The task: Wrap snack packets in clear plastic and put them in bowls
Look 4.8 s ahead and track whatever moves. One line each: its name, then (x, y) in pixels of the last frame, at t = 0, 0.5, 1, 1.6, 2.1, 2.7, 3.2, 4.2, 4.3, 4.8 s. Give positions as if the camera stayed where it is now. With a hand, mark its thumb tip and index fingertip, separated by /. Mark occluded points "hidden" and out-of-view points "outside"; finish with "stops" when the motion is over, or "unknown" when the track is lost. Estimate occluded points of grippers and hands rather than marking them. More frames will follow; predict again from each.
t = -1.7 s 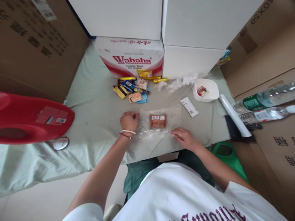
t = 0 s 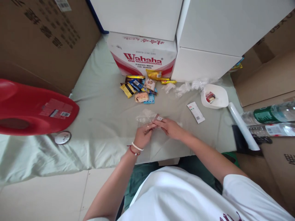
red-brown snack packet: (157, 121) (160, 122) (161, 121) (153, 122) (146, 127) (179, 116) (219, 92) (214, 94) stops
clear plastic wrap sheet: (153, 120) (158, 121) (167, 123) (153, 122) (146, 127) (179, 116) (219, 92) (214, 94) stops
clear plastic wrap sheet: (183, 89) (183, 89) (183, 89) (183, 89) (183, 89) (183, 89) (183, 89) (180, 90) (180, 90) (167, 125)
left hand: (152, 129)/(157, 127) (151, 119)/(147, 119) (168, 131)/(169, 125) (159, 136)/(163, 129) (138, 126)/(145, 129) (135, 137)/(137, 141) (134, 146)/(134, 147) (132, 152)/(136, 154) (132, 152)/(136, 154) (152, 138)/(149, 133)
right hand: (160, 127)/(152, 125) (161, 129)/(153, 130) (173, 126)/(170, 124) (155, 119)/(153, 119) (142, 131)/(147, 123) (185, 117)/(184, 108) (217, 89)/(215, 89) (181, 85)/(182, 85) (176, 92)/(180, 89) (177, 135)/(176, 134)

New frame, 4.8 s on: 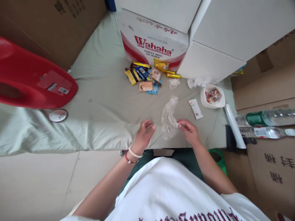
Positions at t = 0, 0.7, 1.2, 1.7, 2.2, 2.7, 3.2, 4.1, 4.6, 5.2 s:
clear plastic wrap sheet: (170, 117) (165, 121) (159, 115) (157, 121) (156, 115) (158, 120) (160, 119) (164, 117) (160, 120) (160, 120)
yellow snack packet: (161, 65) (161, 65) (161, 65) (161, 65) (161, 65) (161, 65) (161, 65) (161, 65) (161, 65) (169, 89)
left hand: (154, 127)/(150, 122) (162, 123)/(161, 122) (143, 106)/(145, 113) (151, 110)/(144, 107) (134, 91)/(133, 92) (148, 112)/(144, 101) (149, 113)/(145, 102) (150, 112)/(149, 102) (149, 116)/(148, 104) (149, 115)/(148, 103)
right hand: (179, 126)/(177, 126) (174, 122)/(174, 120) (173, 111)/(173, 113) (176, 112)/(175, 115) (177, 112)/(176, 113) (181, 108)/(181, 111) (178, 125)/(179, 124) (185, 100)/(184, 99) (174, 79)/(175, 79) (174, 87)/(178, 90)

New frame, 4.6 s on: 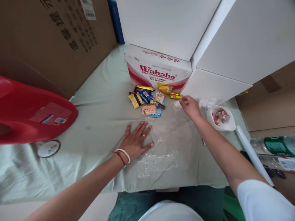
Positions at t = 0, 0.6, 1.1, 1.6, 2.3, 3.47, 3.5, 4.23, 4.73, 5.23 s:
clear plastic wrap sheet: (165, 144) (165, 144) (165, 144) (165, 144) (160, 150) (152, 134) (152, 134) (156, 139) (155, 140) (154, 140)
yellow snack packet: (165, 88) (174, 114) (165, 137) (164, 138) (163, 141) (158, 141) (158, 141) (156, 140) stops
left hand: (152, 142)/(151, 127) (152, 142)/(152, 126) (154, 144)/(151, 124) (153, 143)/(150, 124) (139, 152)/(151, 146) (151, 154)/(158, 144) (153, 153)/(160, 142) (143, 133)/(133, 118) (138, 146)/(142, 147) (146, 142)/(143, 145)
right hand: (179, 101)/(180, 100) (180, 111)/(184, 113) (171, 142)/(165, 133) (169, 143)/(165, 132) (185, 162)/(180, 161) (161, 126)/(160, 119) (161, 126)/(160, 121) (162, 149)/(151, 146) (163, 147)/(153, 142) (161, 147)/(152, 145)

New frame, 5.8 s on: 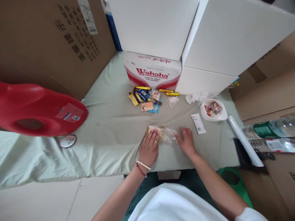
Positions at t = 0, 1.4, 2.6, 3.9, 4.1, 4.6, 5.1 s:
clear plastic wrap sheet: (162, 133) (225, 108) (220, 114) stops
yellow snack packet: (155, 132) (224, 108) (220, 114) stops
clear plastic wrap sheet: (197, 97) (197, 97) (199, 98) (173, 142) (171, 144) (164, 146) (156, 145)
left hand: (156, 144)/(160, 132) (136, 154)/(137, 151) (134, 156)/(135, 165) (161, 142)/(158, 144) (157, 138)/(154, 140) (145, 155)/(144, 154) (162, 155)/(157, 156)
right hand: (176, 135)/(177, 132) (229, 110)/(228, 104) (199, 101)/(201, 102) (189, 136)/(188, 139) (187, 139)/(188, 142) (184, 153)/(183, 153) (170, 179)/(166, 176)

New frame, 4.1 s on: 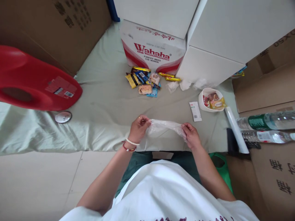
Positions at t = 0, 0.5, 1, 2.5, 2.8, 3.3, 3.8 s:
clear plastic wrap sheet: (166, 128) (159, 129) (151, 128) (156, 122) (157, 123) (158, 124) (157, 125)
left hand: (152, 121)/(149, 122) (140, 135)/(139, 135) (156, 136)/(152, 138) (154, 124)/(153, 124) (157, 126)/(156, 126) (152, 123)/(155, 125) (146, 121)/(149, 127)
right hand: (182, 125)/(182, 128) (178, 137)/(176, 136) (161, 157)/(159, 155) (160, 135)/(163, 133) (166, 130)/(168, 131) (163, 130)/(165, 131) (167, 126)/(168, 129)

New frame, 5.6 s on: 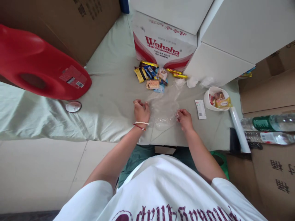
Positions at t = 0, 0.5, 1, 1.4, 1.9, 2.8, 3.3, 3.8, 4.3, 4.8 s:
clear plastic wrap sheet: (164, 109) (171, 116) (169, 115) (170, 114) (172, 115) (167, 114) (167, 118) (164, 119) stops
peach-colored snack packet: (153, 84) (153, 84) (153, 84) (153, 84) (153, 84) (153, 84) (153, 84) (153, 84) (152, 84) (173, 90)
left hand: (146, 102)/(142, 101) (160, 113)/(165, 111) (154, 104)/(153, 102) (151, 103)/(150, 103) (156, 106)/(159, 104) (148, 88)/(146, 90) (157, 108)/(159, 107) (157, 114)/(157, 101) (155, 118)/(151, 103) (156, 124)/(151, 109)
right hand: (177, 110)/(177, 112) (182, 114)/(182, 116) (188, 121)/(186, 122) (191, 125)/(190, 125) (167, 120)/(161, 117) (150, 143)/(150, 131) (142, 143)/(143, 130) (176, 117)/(178, 108) (160, 90)/(153, 82) (176, 88)/(171, 90)

